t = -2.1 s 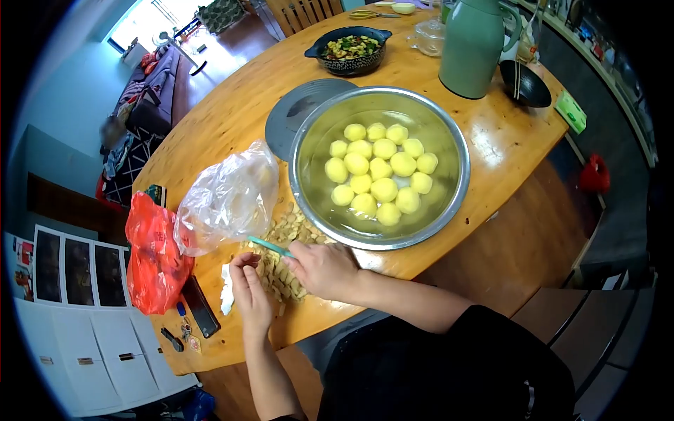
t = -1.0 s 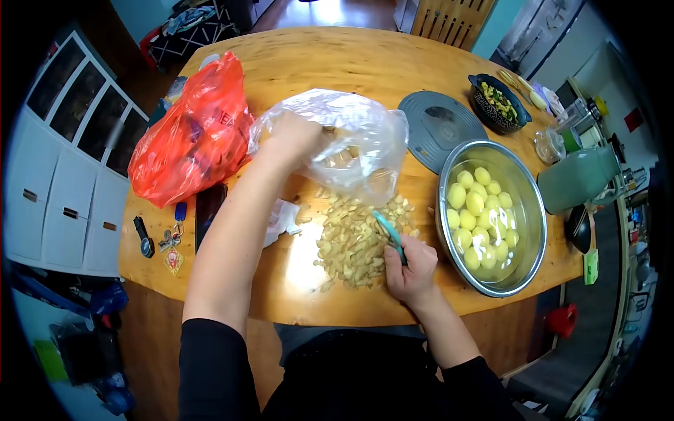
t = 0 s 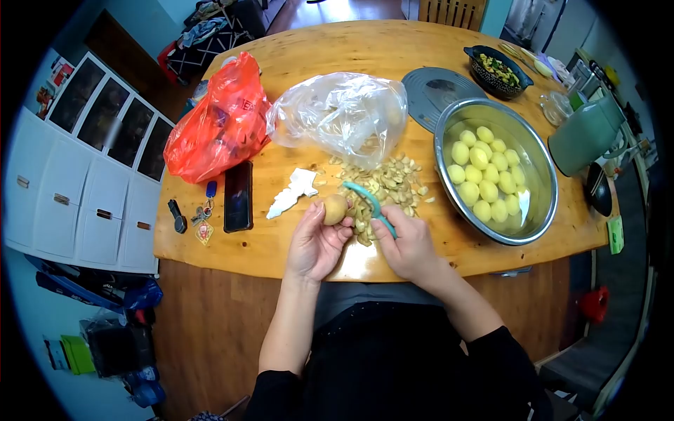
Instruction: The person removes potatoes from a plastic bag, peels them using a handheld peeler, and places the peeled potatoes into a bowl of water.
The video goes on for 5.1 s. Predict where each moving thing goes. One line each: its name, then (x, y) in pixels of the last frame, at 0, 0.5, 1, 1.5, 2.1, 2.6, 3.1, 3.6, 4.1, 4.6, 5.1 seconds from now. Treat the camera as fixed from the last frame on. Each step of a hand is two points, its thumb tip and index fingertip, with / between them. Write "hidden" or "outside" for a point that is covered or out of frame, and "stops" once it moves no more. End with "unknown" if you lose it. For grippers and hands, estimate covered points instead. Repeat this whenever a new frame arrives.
teal handheld peeler: (371, 201) (345, 222) (366, 198) (342, 213) (343, 208) (365, 192) (348, 199) (362, 184) (337, 206) (365, 182) (351, 193)
small potato: (334, 209) (340, 217) (337, 214) (341, 208) (341, 207) (336, 200) (342, 204) (338, 190) stops
left hand: (317, 207)/(332, 196) (315, 199)/(331, 203) (308, 198)/(322, 202) (313, 194)/(325, 199) (315, 194)/(324, 198) (311, 186)/(330, 192) (317, 186)/(326, 194) (315, 175)/(331, 181) (316, 185)/(339, 191) (314, 178)/(332, 179) (318, 178)/(334, 183)
right hand: (373, 224)/(380, 217) (360, 240)/(368, 239) (375, 223)/(382, 224) (356, 237)/(364, 235) (357, 233)/(364, 232) (372, 214)/(380, 216) (357, 226)/(366, 225) (371, 208)/(379, 210) (356, 226)/(363, 223) (370, 208)/(376, 214) (361, 218)/(369, 220)

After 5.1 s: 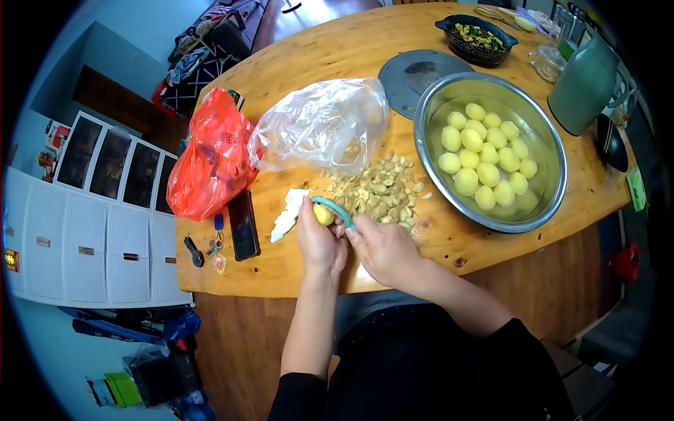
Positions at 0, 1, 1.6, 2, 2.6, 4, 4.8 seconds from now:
teal handheld peeler: (336, 208) (334, 203) (341, 202) (343, 203) (335, 205) (344, 197) (352, 192)
right hand: (350, 232)/(360, 232) (353, 228)/(361, 226) (356, 226)/(366, 226) (355, 225)/(364, 224) (349, 227)/(358, 226) (357, 219)/(366, 218) (361, 217)/(371, 218)

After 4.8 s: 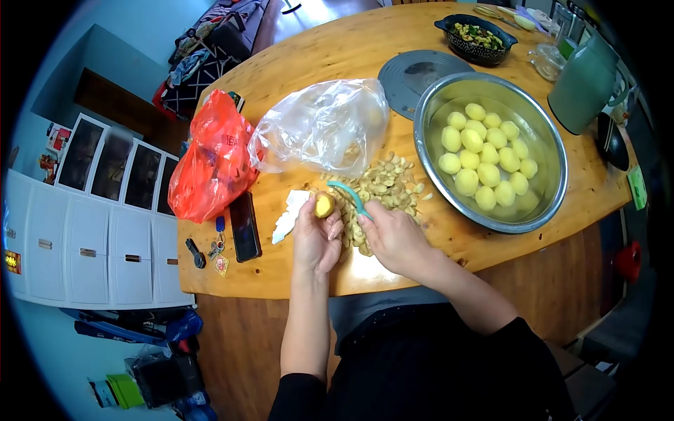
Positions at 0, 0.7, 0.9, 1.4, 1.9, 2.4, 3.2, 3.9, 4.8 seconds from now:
teal handheld peeler: (352, 194) (343, 195) (333, 207) (352, 190) (346, 195) (337, 206) (343, 200) (335, 207) (348, 195)
left hand: (305, 195)/(323, 198) (298, 195)/(317, 199) (304, 199)/(324, 202) (300, 194)/(327, 193) (310, 196)/(331, 194) (295, 192)/(322, 195) (297, 190)/(321, 194) (304, 191)/(319, 192) (294, 201)/(308, 199)
right hand: (361, 218)/(371, 219) (355, 221)/(365, 222) (346, 231)/(357, 228) (362, 213)/(371, 216) (359, 219)/(369, 219) (353, 229)/(363, 226) (357, 223)/(368, 222) (349, 229)/(359, 228) (359, 217)/(370, 219)

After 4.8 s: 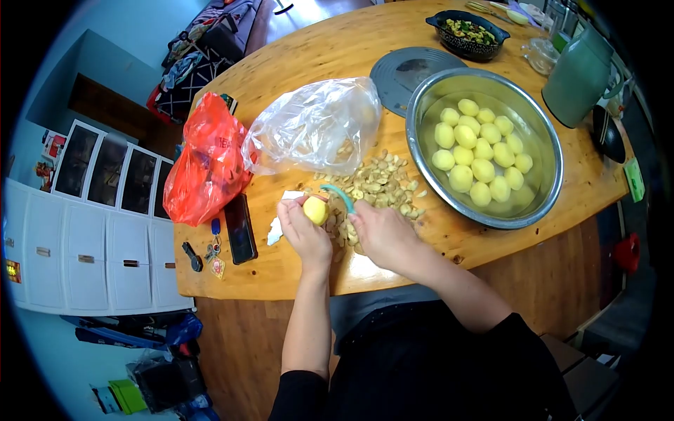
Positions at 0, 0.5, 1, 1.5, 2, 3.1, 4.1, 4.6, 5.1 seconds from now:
teal handheld peeler: (341, 195) (332, 199) (327, 204) (327, 205) (346, 185) (344, 195) (345, 187) (331, 202) (335, 193)
left hand: (288, 202)/(302, 199) (294, 197)/(309, 196) (293, 196)/(308, 197) (294, 194)/(310, 194) (282, 191)/(310, 189) (290, 191)/(315, 195) (302, 193)/(316, 196) (302, 189)/(311, 196) (297, 189)/(312, 194)
right hand: (353, 217)/(364, 218) (347, 223)/(358, 223) (342, 228)/(352, 225) (342, 228)/(353, 227) (356, 213)/(366, 216) (349, 220)/(367, 213) (359, 208)/(369, 214) (348, 218)/(359, 221) (346, 218)/(357, 222)

